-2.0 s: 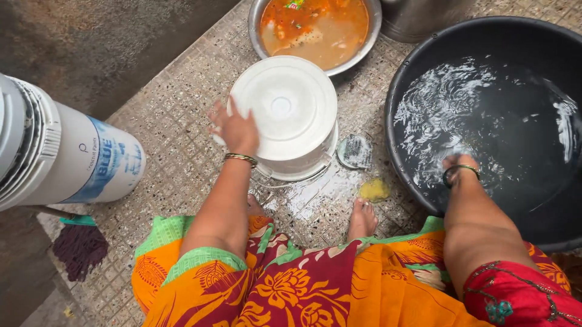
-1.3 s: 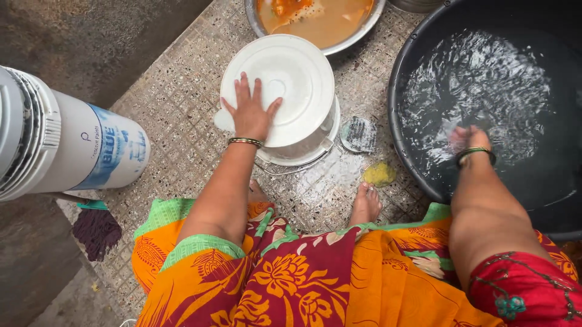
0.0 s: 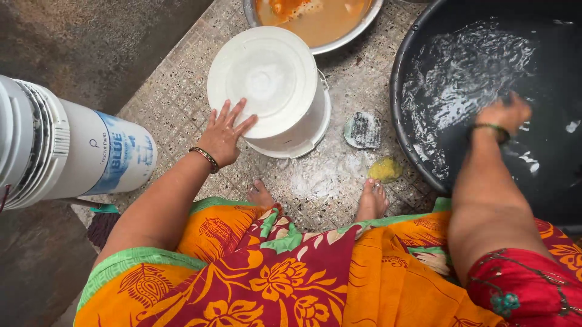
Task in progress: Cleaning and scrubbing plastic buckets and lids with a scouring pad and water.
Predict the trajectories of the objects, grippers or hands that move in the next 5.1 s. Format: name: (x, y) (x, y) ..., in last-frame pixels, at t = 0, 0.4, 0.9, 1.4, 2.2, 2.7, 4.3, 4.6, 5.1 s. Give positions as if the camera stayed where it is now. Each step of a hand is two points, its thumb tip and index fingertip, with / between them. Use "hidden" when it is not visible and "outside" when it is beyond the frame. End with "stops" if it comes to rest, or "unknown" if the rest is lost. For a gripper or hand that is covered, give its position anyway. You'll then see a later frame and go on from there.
white plastic bucket: (269, 91) (273, 97) (282, 92) (280, 92) (290, 97) (278, 106) (283, 140) (280, 138) (266, 137)
left hand: (236, 147)/(256, 115) (320, 106)/(311, 73) (233, 134)/(270, 133) (236, 137)/(269, 128) (264, 155)/(295, 140) (265, 118)/(239, 95) (289, 125)/(279, 77) (286, 120)/(268, 76) (256, 122)/(239, 85)
right hand: (491, 100)/(492, 99) (363, 84)/(348, 94) (448, 88)/(428, 92) (483, 105)/(479, 99) (477, 106)/(465, 105) (444, 70)/(441, 65) (470, 83)/(475, 79) (445, 92)/(426, 99) (365, 142)/(369, 129)

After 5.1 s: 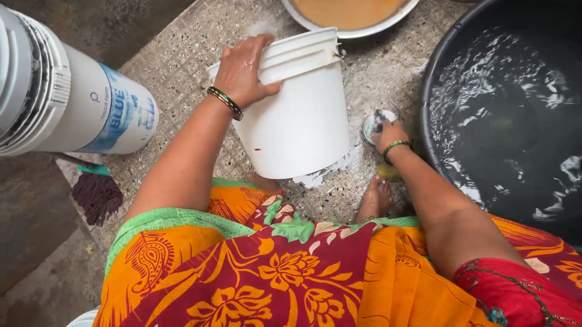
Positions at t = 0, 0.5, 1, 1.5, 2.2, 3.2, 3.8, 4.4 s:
white plastic bucket: (287, 105) (282, 109) (271, 110) (273, 112) (272, 111) (277, 111) (277, 108) (281, 112)
dark gray scouring pad: (379, 124) (386, 97) (306, 80) (321, 130) (314, 125) (305, 96) (317, 145) (312, 94)
left hand: (280, 87)/(269, 42) (290, 85)/(259, 54) (278, 78)/(241, 59) (280, 83)/(245, 62) (281, 85)/(248, 62) (285, 84)/(250, 62) (283, 80)/(249, 58) (285, 86)/(250, 63)
right hand: (376, 132)/(382, 120) (400, 98)/(396, 84) (310, 98)/(309, 89) (318, 126)/(314, 120) (313, 117)/(317, 113) (304, 98)/(309, 95) (311, 145)/(312, 143) (310, 91)/(313, 89)

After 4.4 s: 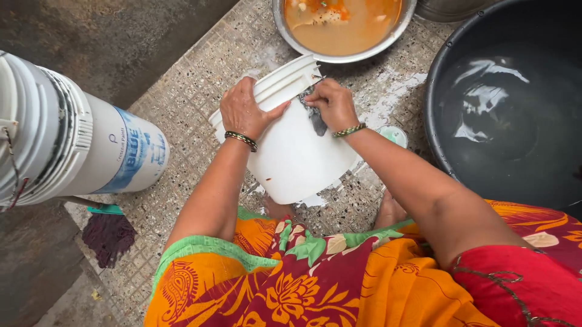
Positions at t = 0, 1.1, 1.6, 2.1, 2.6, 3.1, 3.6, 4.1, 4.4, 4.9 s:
white plastic bucket: (286, 130) (291, 127) (289, 125) (285, 120) (296, 126) (310, 117) (310, 123) (307, 112) (312, 112) (314, 112)
dark gray scouring pad: (314, 111) (379, 131) stops
left hand: (288, 105)/(254, 88) (298, 105)/(266, 81) (292, 102)/(258, 82) (288, 93)/(254, 72) (307, 102)/(283, 61) (312, 88)/(302, 87) (280, 107)/(277, 62) (266, 107)/(266, 68) (273, 107)/(283, 69) (279, 96)/(279, 72)
right hand: (311, 108)/(314, 106) (397, 73)/(374, 87) (491, 120)/(480, 114) (438, 51)/(424, 54) (426, 68)/(401, 75) (490, 112)/(477, 106) (366, 76)/(358, 76) (472, 109)/(462, 111) (322, 72)/(311, 73) (492, 118)/(480, 109)

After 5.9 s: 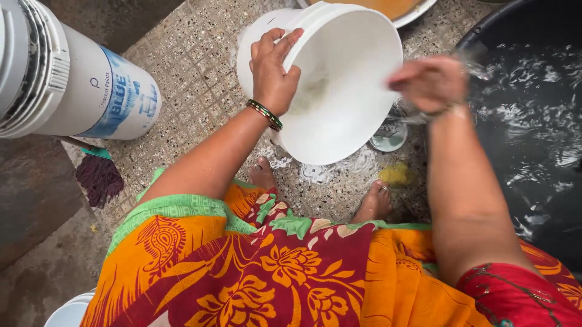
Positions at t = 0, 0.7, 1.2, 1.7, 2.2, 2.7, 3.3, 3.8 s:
white plastic bucket: (326, 82) (291, 60) (268, 83) (287, 80) (280, 77) (318, 100) (328, 103) (301, 110)
left hand: (292, 70)/(300, 34) (307, 95)/(290, 61) (253, 31)/(233, 32) (199, 15)/(198, 48) (218, 12)/(217, 38) (337, 117)/(310, 107) (307, 107)/(313, 101) (301, 64)/(278, 64)
right hand: (424, 65)/(407, 82) (490, 95)/(478, 90) (388, 81)/(400, 55) (402, 82)/(418, 68) (416, 68)/(436, 46) (490, 121)/(484, 122) (362, 50)/(345, 45) (431, 58)/(427, 55)

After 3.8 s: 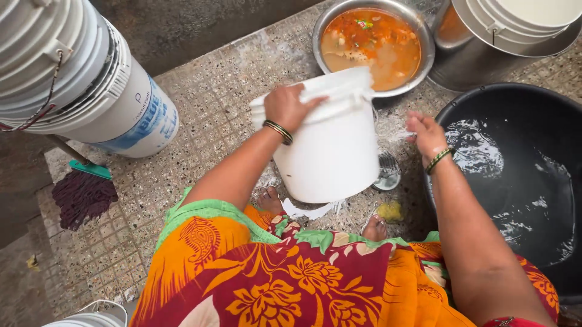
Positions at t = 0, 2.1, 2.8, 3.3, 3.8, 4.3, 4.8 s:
white plastic bucket: (320, 136) outside outside (1, 259) stops
white plastic bucket: (527, 20) hidden hidden hidden (461, 20) (484, 6) (546, 3)
left hand: (323, 103)/(302, 101) outside (88, 244)/(87, 241) (105, 219)/(75, 212) (201, 156)/(199, 140) (208, 172)/(213, 159) (206, 158)/(209, 141)

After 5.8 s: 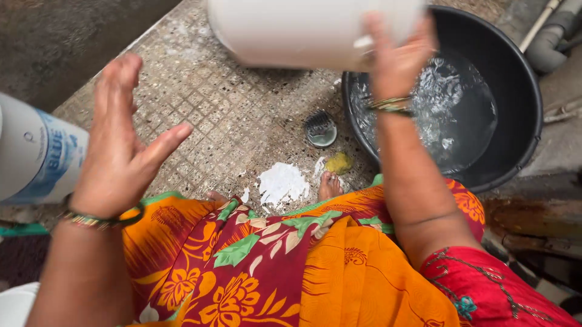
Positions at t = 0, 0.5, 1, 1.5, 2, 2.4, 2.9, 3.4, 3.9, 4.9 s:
white plastic bucket: (314, 29) (207, 99) (209, 106) (205, 103) (206, 108) (216, 112) (228, 94) (225, 97) (229, 100) (237, 112)
dark gray scouring pad: (318, 124) (318, 124) (305, 136) (320, 138) (303, 95) (253, 125) (243, 119) (243, 130) (239, 126) (288, 125)
left hand: (187, 136)/(150, 70) (165, 111)/(116, 83) (173, 117)/(152, 70) (150, 110)/(135, 71) (174, 102)/(159, 69) (193, 112)/(204, 73) (213, 109)/(224, 72) (205, 102)/(214, 63) (210, 107)/(224, 70) (225, 99)/(233, 69)
right hand: (374, 17)/(392, 6) (256, 127)/(250, 110) (313, 139)/(309, 131) (323, 136)/(318, 133) (304, 89)/(301, 84) (257, 147)/(243, 136) (238, 133)/(244, 115) (237, 152)/(228, 137) (218, 154)/(216, 137) (282, 157)/(278, 137)

